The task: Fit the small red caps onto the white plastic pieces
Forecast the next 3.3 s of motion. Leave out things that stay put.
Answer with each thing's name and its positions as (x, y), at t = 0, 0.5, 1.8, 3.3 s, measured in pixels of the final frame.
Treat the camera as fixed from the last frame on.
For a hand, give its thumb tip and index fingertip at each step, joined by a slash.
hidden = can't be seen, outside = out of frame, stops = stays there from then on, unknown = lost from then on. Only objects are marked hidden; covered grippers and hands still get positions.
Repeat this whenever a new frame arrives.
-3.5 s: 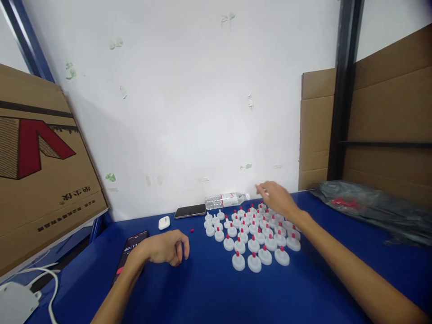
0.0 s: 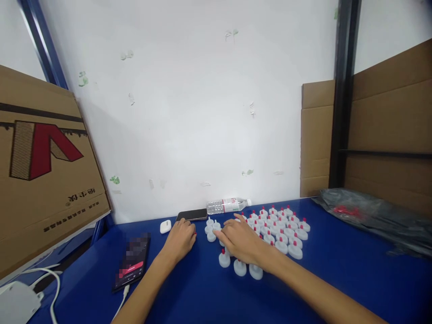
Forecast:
white plastic nozzle piece: (211, 237) (211, 237) (217, 222) (212, 227)
left hand: (194, 233)/(194, 237) (206, 228)/(211, 226) (211, 219)/(211, 218) (211, 225)/(217, 233)
right hand: (216, 231)/(225, 245) (220, 222)/(227, 236) (216, 226)/(217, 217) (213, 234)/(209, 222)

